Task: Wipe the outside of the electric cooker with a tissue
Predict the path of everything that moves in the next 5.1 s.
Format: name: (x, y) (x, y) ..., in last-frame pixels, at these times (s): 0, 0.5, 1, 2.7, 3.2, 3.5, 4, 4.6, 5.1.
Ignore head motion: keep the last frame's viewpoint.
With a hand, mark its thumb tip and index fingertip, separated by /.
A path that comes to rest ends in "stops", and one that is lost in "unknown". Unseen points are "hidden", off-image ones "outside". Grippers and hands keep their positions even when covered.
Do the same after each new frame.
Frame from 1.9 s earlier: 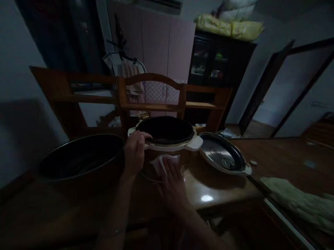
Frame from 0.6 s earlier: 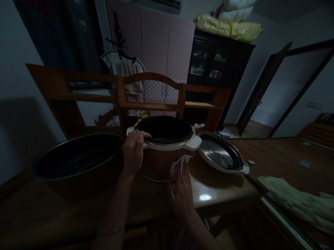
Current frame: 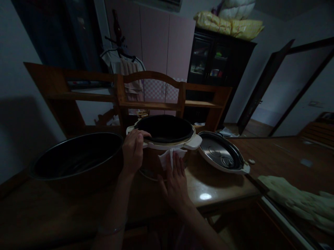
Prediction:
white tissue: (171, 158) (170, 161) (167, 164) hidden (187, 159) (180, 161) (164, 159) (157, 165) (151, 170)
right hand: (161, 175)/(168, 156) (158, 179)/(165, 160) (157, 181)/(162, 162) unknown

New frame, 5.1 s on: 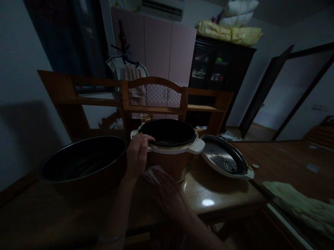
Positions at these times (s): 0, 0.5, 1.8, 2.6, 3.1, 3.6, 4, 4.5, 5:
white tissue: (154, 174) (193, 162) (175, 169) (167, 177) (189, 172) (176, 183) (171, 184) (167, 186) (164, 186)
right hand: (155, 196)/(151, 177) (181, 174)/(195, 158) (157, 184)/(175, 167) (158, 202)/(161, 179) (181, 177)/(188, 170) (160, 190)/(175, 181) (154, 193)/(170, 182) (149, 196)/(168, 183) (146, 198)/(164, 184)

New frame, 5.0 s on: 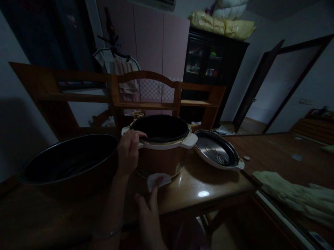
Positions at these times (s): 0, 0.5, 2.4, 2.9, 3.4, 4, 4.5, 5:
white tissue: (158, 181) (167, 174) (187, 159) (185, 164) (186, 158) (181, 164) (181, 169) (186, 162)
right hand: (139, 194)/(158, 179) (144, 191)/(167, 175) (183, 168)/(186, 153) (173, 176)/(187, 160) (174, 175)/(188, 155) (169, 186)/(183, 162) (169, 187)/(182, 165) (176, 171)/(186, 157)

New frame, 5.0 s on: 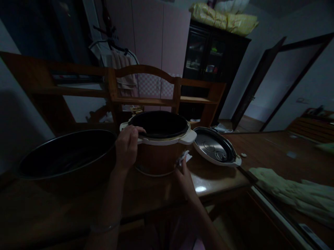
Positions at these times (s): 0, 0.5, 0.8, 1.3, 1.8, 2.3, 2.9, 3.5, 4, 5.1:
white tissue: (184, 158) (186, 152) (186, 149) (183, 150) (169, 155) (152, 160) (159, 150) (167, 155) (188, 148) (185, 148)
right hand: (174, 167)/(185, 153) (175, 162)/(185, 147) (178, 157)/(186, 139) (169, 170)/(184, 148) (158, 179)/(170, 153) (150, 186)/(146, 160) (154, 172)/(155, 150) (163, 171)/(168, 153) (179, 162)/(188, 144) (174, 164)/(186, 145)

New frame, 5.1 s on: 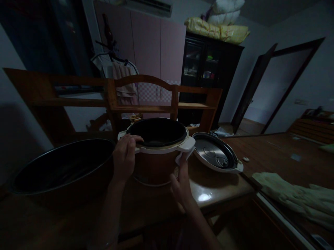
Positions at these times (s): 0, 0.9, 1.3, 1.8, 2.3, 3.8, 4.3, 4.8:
white tissue: (184, 156) (146, 169) (135, 181) (144, 186) (173, 181) (214, 180) (198, 169) (189, 159)
right hand: (173, 173)/(185, 153) (141, 193)/(139, 172) (133, 202)/(132, 186) (152, 200)/(144, 198) (181, 189)/(170, 186) (224, 193)/(211, 177) (202, 171)/(196, 166) (190, 163)/(187, 159)

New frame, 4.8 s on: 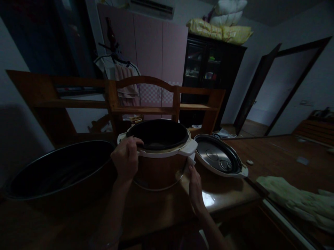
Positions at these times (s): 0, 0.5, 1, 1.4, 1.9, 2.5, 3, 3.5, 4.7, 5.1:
right hand: (192, 167)/(189, 162) (196, 166)/(188, 158) (184, 164)/(190, 156) (182, 169)/(188, 159) (182, 167)/(188, 158) (174, 170)/(188, 162) (177, 168)/(189, 159) unknown

